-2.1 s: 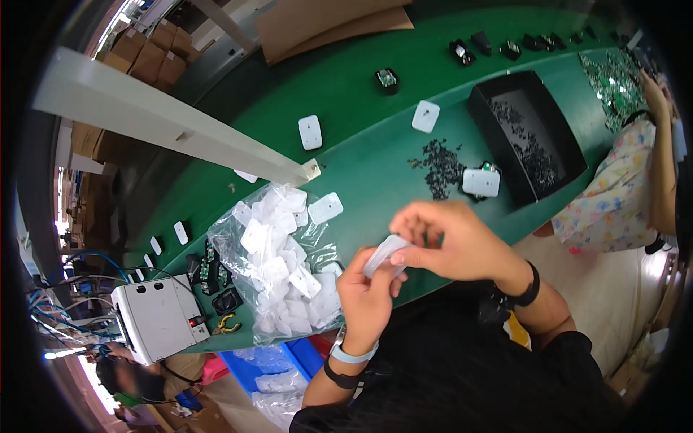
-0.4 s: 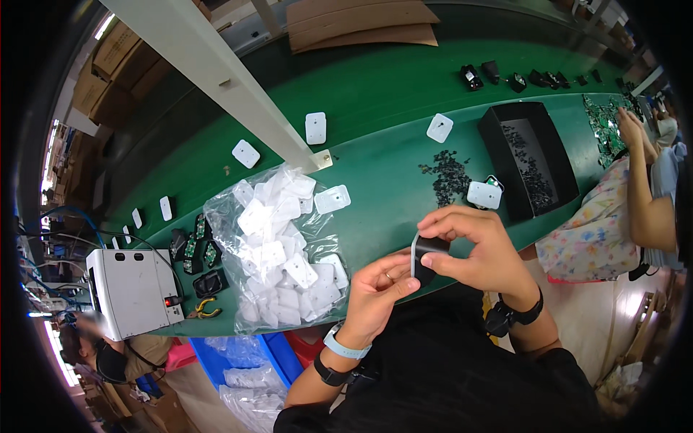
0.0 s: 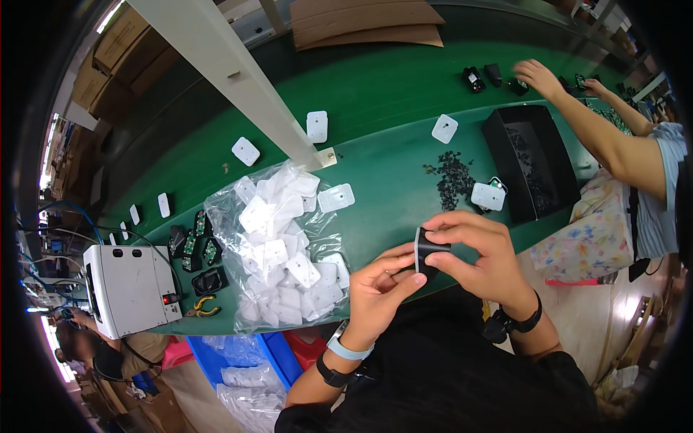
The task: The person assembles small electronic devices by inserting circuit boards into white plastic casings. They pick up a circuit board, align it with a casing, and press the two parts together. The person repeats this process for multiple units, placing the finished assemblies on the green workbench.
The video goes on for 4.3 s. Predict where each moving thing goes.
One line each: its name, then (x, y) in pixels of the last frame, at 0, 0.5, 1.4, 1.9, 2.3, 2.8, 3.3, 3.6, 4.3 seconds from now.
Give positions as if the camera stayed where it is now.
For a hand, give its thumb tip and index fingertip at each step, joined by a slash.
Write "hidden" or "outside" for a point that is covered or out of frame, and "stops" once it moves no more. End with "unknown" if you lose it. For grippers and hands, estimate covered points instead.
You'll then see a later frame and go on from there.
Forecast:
white plastic cover: (418, 250) (416, 262) (387, 224) (373, 115) (361, 114) stops
black housing with circuit board: (434, 252) (434, 262) (390, 227) hidden hidden hidden hidden hidden hidden
white plastic cover: hidden hidden hidden hidden hidden (319, 279) (349, 268) (383, 273) (410, 275)
left hand: (417, 280)/(416, 255) (417, 290)/(412, 258) (397, 250)/(368, 226) (327, 253)/(320, 236) (306, 269)/(297, 247) (319, 283)/(308, 261) (350, 281)/(333, 236) (376, 291)/(365, 238) (407, 302)/(407, 255)
right hand: (430, 260)/(433, 238) (429, 284)/(430, 264) (392, 230)/(394, 200) (377, 115)/(369, 92) (416, 190)/(412, 170) (463, 242)/(464, 236) (459, 237)/(465, 236) (457, 257)/(461, 253) (426, 282)/(437, 279)

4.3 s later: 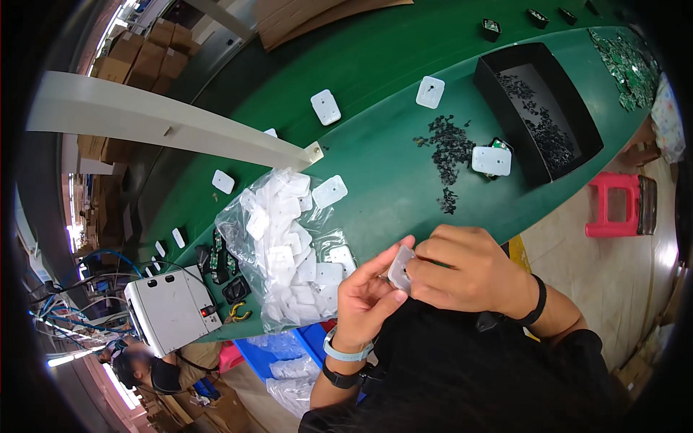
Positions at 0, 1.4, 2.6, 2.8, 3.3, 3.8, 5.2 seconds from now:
white plastic cover: (402, 268) (412, 250) (364, 247) (368, 239) (381, 248) (391, 254) (377, 251)
black housing with circuit board: (491, 29) (491, 29) (474, 31) (447, 32) (413, 262) (418, 257) (400, 247)
small black plastic button: hidden (413, 247) (368, 242) (372, 233) (386, 240) hidden (386, 243)
left hand: (404, 295)/(397, 246) (403, 252)/(396, 238) (363, 252)/(367, 230) (353, 244)/(369, 220) (368, 261)/(380, 232) (388, 272)/(393, 247) (391, 266)/(356, 250)
right hand: (421, 274)/(428, 273) (415, 274)/(400, 228) (469, 26)/(470, 24) (453, 28)/(446, 29) (415, 282)/(415, 240) (410, 268)/(413, 241) (394, 259)/(395, 223)

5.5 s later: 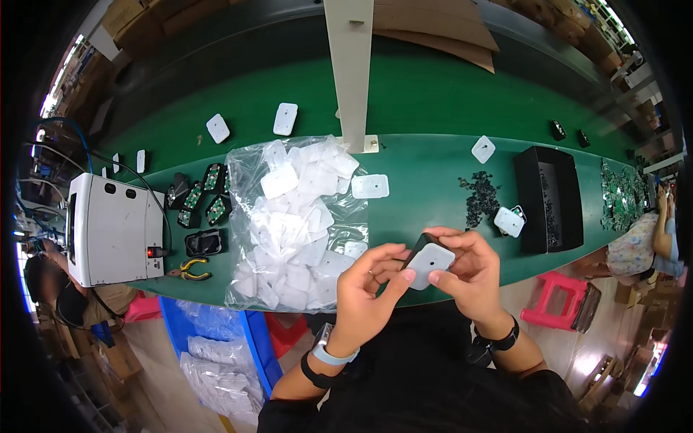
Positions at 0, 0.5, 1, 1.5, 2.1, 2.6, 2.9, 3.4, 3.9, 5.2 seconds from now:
white plastic cover: (430, 265) (426, 275) (415, 112) (415, 106) (423, 106) stops
black housing with circuit board: (423, 249) (422, 263) hidden hidden hidden hidden hidden hidden hidden hidden
white plastic cover: (354, 254) (354, 254) (354, 254) (354, 254) (354, 254) (358, 255) (374, 250) (365, 237) (419, 273) (438, 262)
small black plastic button: hidden hidden hidden hidden hidden hidden hidden (464, 228) (445, 271) (436, 261)
left hand: (411, 275)/(405, 247) (408, 286)/(399, 264) (382, 271)/(379, 261) (365, 267)/(362, 259) (348, 266)/(345, 250) (358, 266)/(351, 253) (369, 262)/(366, 246) (360, 244)/(353, 233) (395, 279)/(409, 289) (425, 270)/(423, 249)
right hand: (431, 275)/(442, 241) (424, 284)/(431, 246) (417, 117)/(418, 101) (417, 113)/(416, 96) (426, 105)/(434, 84) (484, 250)/(486, 247) (466, 244)/(468, 240) (467, 232)/(471, 231) (449, 272)/(459, 265) (442, 267)/(446, 247)

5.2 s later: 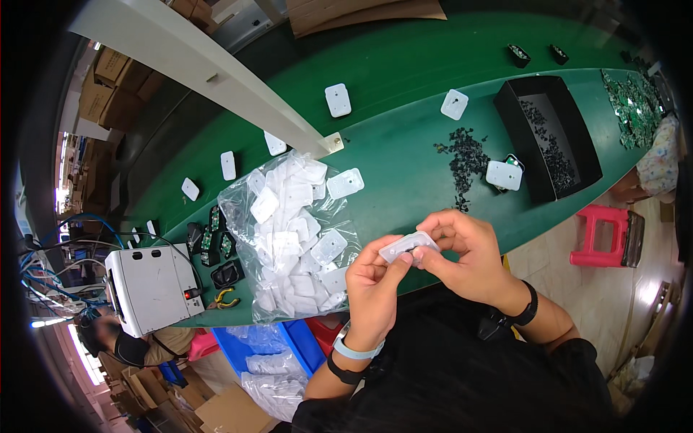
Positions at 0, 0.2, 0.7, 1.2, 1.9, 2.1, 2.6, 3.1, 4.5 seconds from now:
white plastic cover: (408, 248) (406, 250) (408, 253) (408, 262) (370, 254) (372, 254) (387, 235) (391, 244) (402, 271)
black housing with circuit board: (519, 55) (519, 55) (519, 55) (519, 55) (510, 55) (508, 46) (432, 256) (415, 258) (412, 275)
small black plastic button: (414, 245) (412, 246) (414, 251) (413, 262) (373, 252) (378, 251) (390, 230) (395, 237) hidden
left hand: (405, 256)/(400, 234) (405, 261)/(405, 239) (403, 265)/(403, 241) (404, 261)/(407, 251) (363, 260)/(371, 250) (365, 260)/(375, 249) (364, 247)/(387, 225) (377, 262)/(390, 237) (404, 298)/(402, 274)
right hand: (418, 251)/(419, 229) (420, 251)/(419, 228) (421, 251)/(422, 225) (419, 278)/(418, 238) (502, 63)/(503, 44) (505, 53)/(503, 42) (436, 262)/(437, 247) (418, 260)/(419, 230) (415, 290)/(421, 264)

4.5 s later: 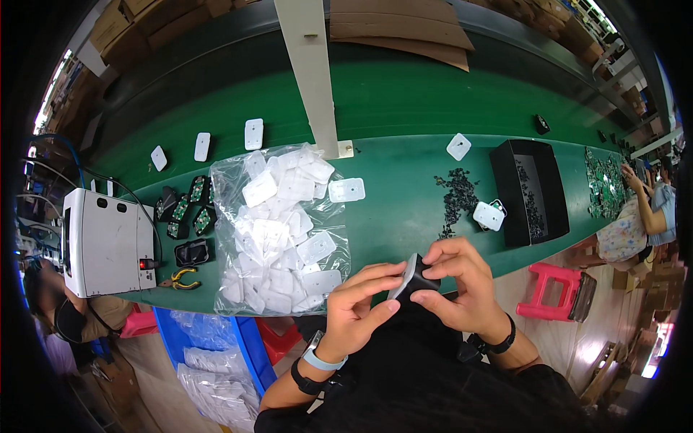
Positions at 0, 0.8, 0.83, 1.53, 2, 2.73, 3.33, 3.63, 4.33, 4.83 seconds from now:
white plastic cover: (405, 277) (411, 290) (412, 290) (422, 277) (432, 292) (379, 113) (387, 111) stops
black housing with circuit board: (419, 280) (428, 290) (428, 290) (414, 261) (421, 279) hidden hidden hidden hidden hidden
white plastic cover: (316, 247) (316, 247) (316, 247) (316, 247) (316, 247) (316, 247) (321, 245) (314, 242) (387, 267) (388, 270)
left hand: (397, 305)/(402, 281) (402, 321)/(402, 305) (402, 321)/(402, 306) (410, 294)/(396, 283) (405, 305)/(395, 284) (361, 283)/(356, 270) (321, 266)/(317, 249) (311, 259)/(309, 247) (370, 282)/(383, 270) (389, 279)/(376, 244)
right hand: (413, 298)/(427, 272) (412, 318)/(431, 300) (412, 319)/(431, 301) (408, 293)/(424, 251) (417, 303)/(442, 261) (380, 115)/(379, 102) (452, 208)/(454, 205) (463, 244)/(464, 240) (454, 241)/(456, 238) (463, 238)/(465, 235)

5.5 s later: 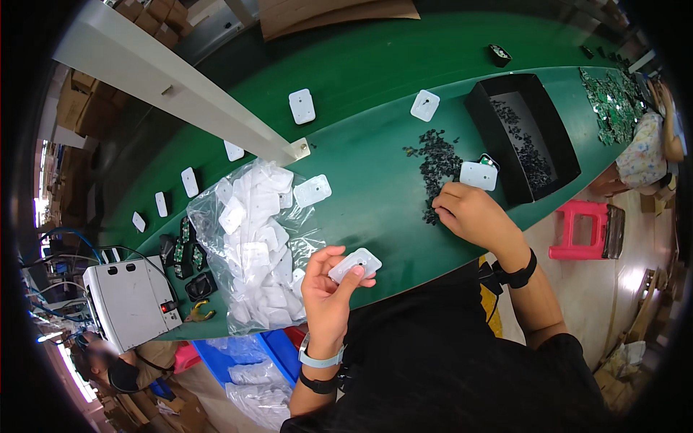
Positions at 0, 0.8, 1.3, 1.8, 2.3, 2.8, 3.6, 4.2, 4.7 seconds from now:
white plastic cover: (355, 266) (355, 262) (359, 266) (385, 268) (388, 281) (392, 280) (369, 273) (372, 277) (399, 258)
small black plastic button: hidden hidden (441, 216) (413, 261) (394, 279) (396, 278) (383, 273) (374, 269) (405, 247)
left hand: (358, 267)/(346, 249) (358, 263)/(356, 243) (363, 266)/(361, 249) (384, 282)/(382, 249) (382, 294)/(386, 264) (389, 286)/(394, 267) (370, 276)/(370, 260) (365, 274)/(375, 256) (218, 283)/(211, 277)
right hand: (442, 213)/(441, 208) (451, 219)/(450, 215) (447, 222)/(446, 215) (424, 263)/(428, 257) (412, 288)/(418, 283) (410, 283)/(400, 255) (379, 280)/(370, 263) (376, 299)/(357, 256) (411, 275)/(390, 226)

